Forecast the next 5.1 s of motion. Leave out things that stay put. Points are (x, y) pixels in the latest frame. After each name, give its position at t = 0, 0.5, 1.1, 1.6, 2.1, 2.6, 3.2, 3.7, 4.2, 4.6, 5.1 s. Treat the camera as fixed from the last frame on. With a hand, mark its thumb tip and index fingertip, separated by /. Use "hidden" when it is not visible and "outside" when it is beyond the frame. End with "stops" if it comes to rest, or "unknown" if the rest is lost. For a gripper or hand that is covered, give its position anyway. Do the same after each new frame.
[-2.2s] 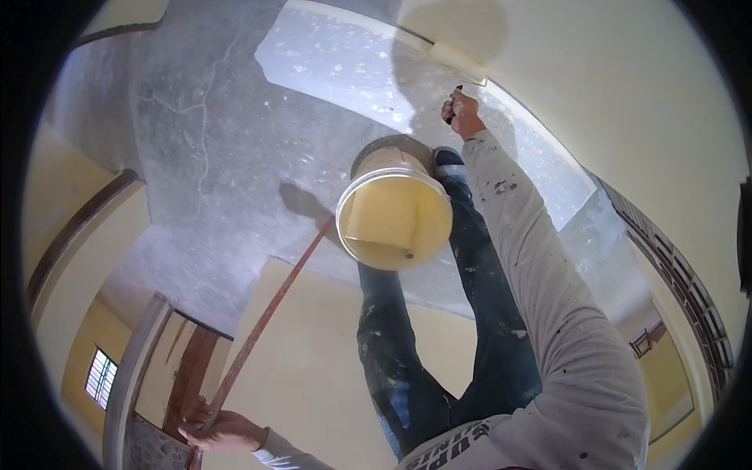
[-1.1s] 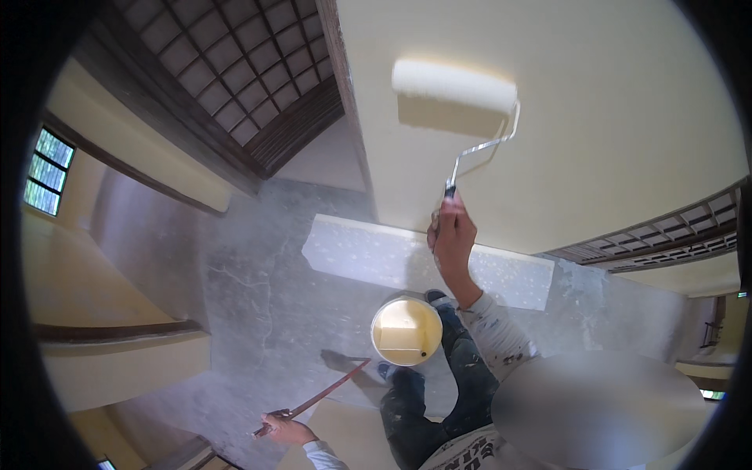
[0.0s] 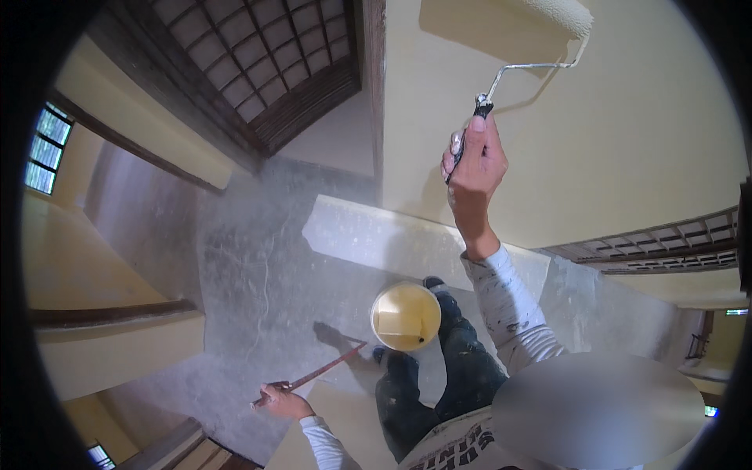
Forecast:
paint roller: (550, 12) (441, 144) (414, 209) (407, 215) (421, 173) (452, 79) (446, 81) (455, 52) (434, 128) (460, 34) (438, 109)
long red pole: (314, 374) (312, 370) (323, 356) (324, 368) (314, 373) (314, 383) (310, 381) stops
left hand: (261, 384)/(279, 387) (260, 384)/(278, 389) (258, 384)/(276, 391) (253, 406)/(270, 407) (256, 401)/(275, 405) (260, 399)/(277, 402) (261, 394)/(278, 395) (258, 391)/(276, 393) stops
right hand: (479, 122)/(463, 106) (429, 222)/(423, 220) (413, 238)/(411, 245) (407, 235)/(407, 238) (418, 233)/(410, 237) (433, 186)/(425, 177) (427, 188)/(422, 177) (435, 167)/(426, 153) (420, 212)/(414, 206) (437, 156)/(431, 141) (425, 201)/(419, 191)

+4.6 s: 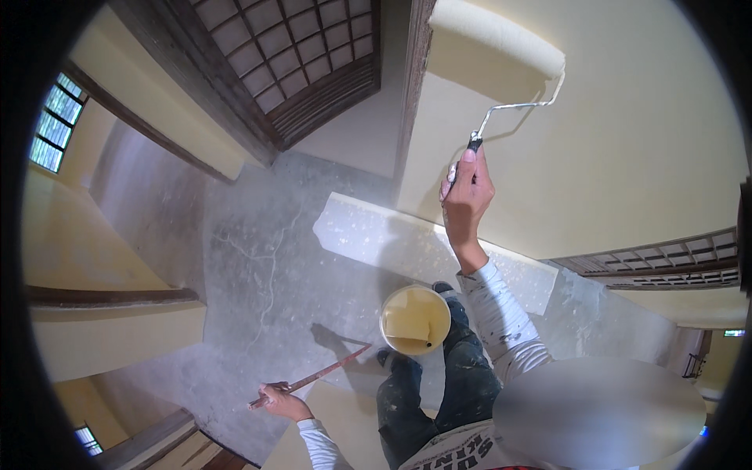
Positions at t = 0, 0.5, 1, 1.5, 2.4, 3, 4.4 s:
paint roller: (498, 38) (467, 110) (443, 167) (469, 117) (423, 197) (411, 216) (434, 175)
long red pole: (315, 376) (314, 375) (311, 374) (311, 372) (316, 364) (329, 361) (321, 374)
left hand: (260, 385)/(278, 389) (259, 386)/(278, 391) (255, 388)/(275, 395) (254, 385)/(274, 393) (255, 385)/(274, 393) (254, 390)/(274, 394) (259, 402)/(278, 407)
right hand: (469, 155)/(462, 140) (449, 201)/(442, 191) (430, 231)/(423, 231) (446, 206)/(440, 197) (419, 238)/(414, 246) (410, 232)/(410, 237) (427, 233)/(419, 237)

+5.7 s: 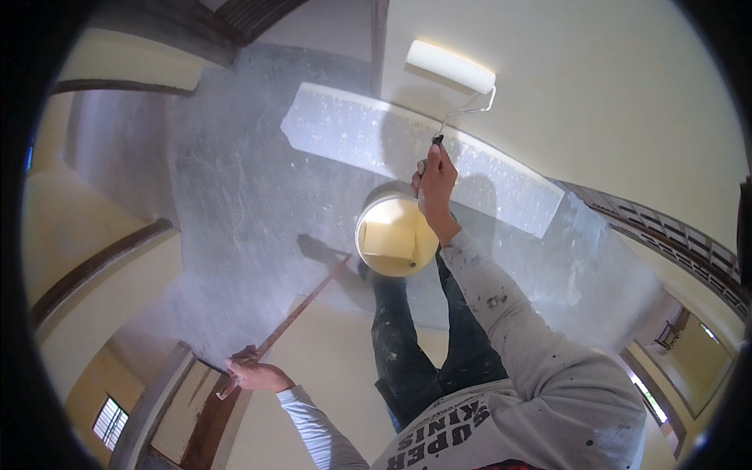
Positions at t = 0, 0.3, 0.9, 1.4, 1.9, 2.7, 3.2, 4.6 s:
paint roller: (451, 67) (432, 98) (421, 115) (491, 82) hidden (496, 108) (451, 129) (457, 132)
long red pole: (286, 324) (291, 312) (303, 320) (302, 328) (309, 346) (321, 346) (322, 335) (312, 340)
left hand: (226, 360)/(249, 361) (224, 365)/(244, 365) (234, 396)/(250, 390) (238, 377)/(260, 372) (254, 373)/(274, 371) (272, 406)/(291, 398) (276, 432)/(287, 426) (263, 439)/(271, 434)
right hand: (434, 146)/(424, 157) (426, 141)/(422, 150) (419, 134)/(419, 140) (473, 166)/(460, 163) (622, 144)/(604, 104) (483, 172)/(474, 184) (452, 152)/(450, 157) (457, 153)/(455, 156)

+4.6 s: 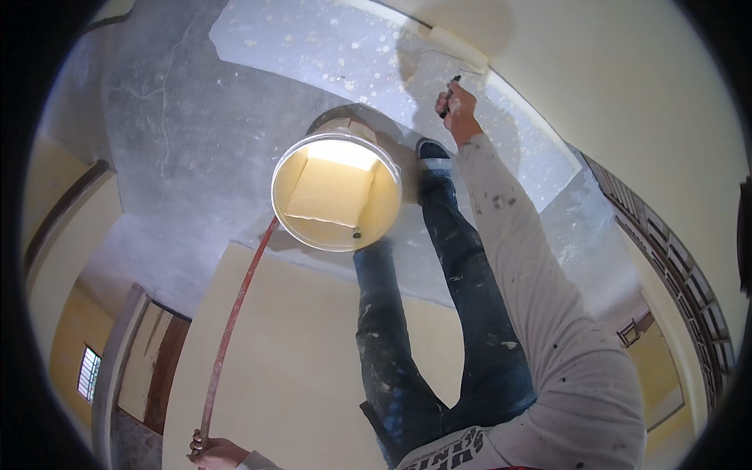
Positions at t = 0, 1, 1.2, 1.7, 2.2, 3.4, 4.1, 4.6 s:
paint roller: (459, 51) (478, 48) (539, 28) hidden hidden hidden hidden (327, 255)
long red pole: (229, 329) (226, 326) (220, 332) (205, 379) (209, 383) (200, 406) (199, 410) (222, 434)
left hand: (188, 453)/(194, 447) (181, 445)/(177, 441) (175, 440)/(178, 431) (160, 442)/(178, 428) (158, 416)/(180, 406) (164, 433)/(187, 423) (161, 448)/(170, 429) outside/(190, 461)
right hand: (454, 81)/(449, 85) (468, 97)/(461, 102) (500, 131)/(475, 130) (728, 323)/(737, 233) (726, 285)/(719, 222) unknown

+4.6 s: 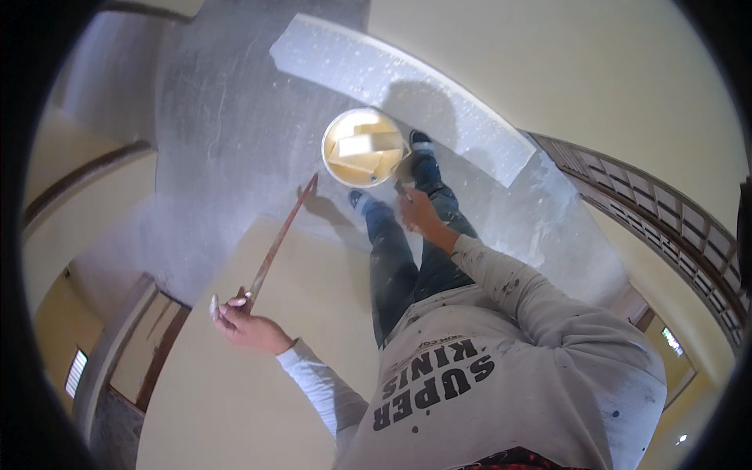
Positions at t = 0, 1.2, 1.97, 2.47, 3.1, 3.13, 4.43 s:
paint roller: (369, 143) (350, 155) (358, 148) (351, 148) (353, 142) (355, 140) (360, 145)
left hand: (219, 307)/(218, 296) (226, 337)/(218, 338) (229, 340)/(218, 341) (236, 351)/(227, 352) (226, 344)/(216, 344) (225, 341)/(215, 341) (225, 336)/(218, 331)
right hand: (399, 196)/(397, 199) (371, 159)/(370, 159) (370, 144)/(373, 145) (369, 151)/(370, 152) (369, 147)/(370, 150) (372, 149)/(372, 152) (390, 182)/(391, 189)

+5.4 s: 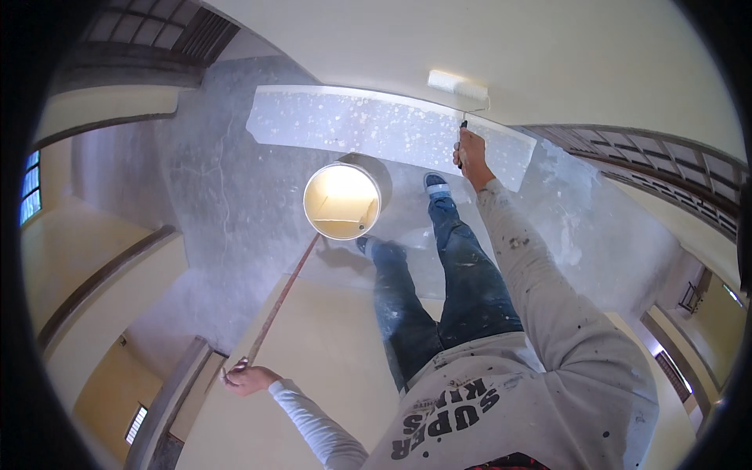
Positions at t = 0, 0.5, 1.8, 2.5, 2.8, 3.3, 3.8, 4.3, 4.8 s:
paint roller: (458, 86) (481, 60) (469, 95) (454, 102) (468, 79) outside outside (450, 83) (430, 102)
left hand: (227, 374)/(221, 369) (232, 369)/(227, 361) (232, 373)/(225, 366) (225, 388)/(220, 385) (224, 382)/(215, 375) (219, 360)/(212, 352) (217, 349)/(211, 341) (219, 368)/(212, 362) (230, 391)/(221, 384)
right hand: (461, 127)/(457, 138) (477, 142)/(465, 141) (470, 141)/(465, 155) (459, 131)/(456, 138) (465, 145)/(456, 147) (521, 92)/(514, 67) (503, 102)/(495, 86) (450, 138)/(444, 148) (437, 121)/(437, 125)

